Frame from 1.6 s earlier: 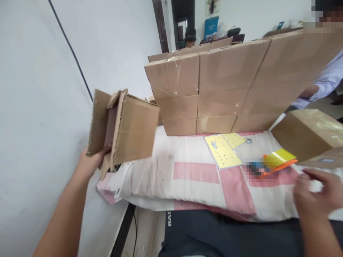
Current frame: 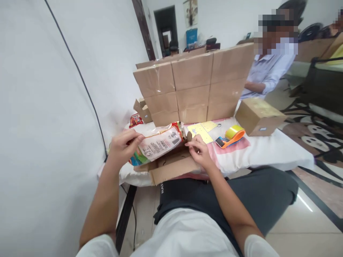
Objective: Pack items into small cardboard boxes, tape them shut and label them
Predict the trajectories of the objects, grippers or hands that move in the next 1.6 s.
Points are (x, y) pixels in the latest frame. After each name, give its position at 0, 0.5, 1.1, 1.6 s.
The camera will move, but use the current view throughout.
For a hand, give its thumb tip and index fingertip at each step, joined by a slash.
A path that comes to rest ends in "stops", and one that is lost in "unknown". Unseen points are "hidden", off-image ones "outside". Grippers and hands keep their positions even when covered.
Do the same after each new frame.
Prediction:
small open cardboard box: (169, 161) (175, 150) stops
white and red snack bag: (156, 144) (176, 144) (174, 147) hidden
left hand: (143, 136)/(143, 141) (169, 139)/(169, 142) (150, 168)/(141, 141) (155, 146)/(152, 140)
right hand: (190, 145)/(184, 145) (200, 147)/(198, 143) (198, 146)/(190, 144) (194, 142)/(189, 142)

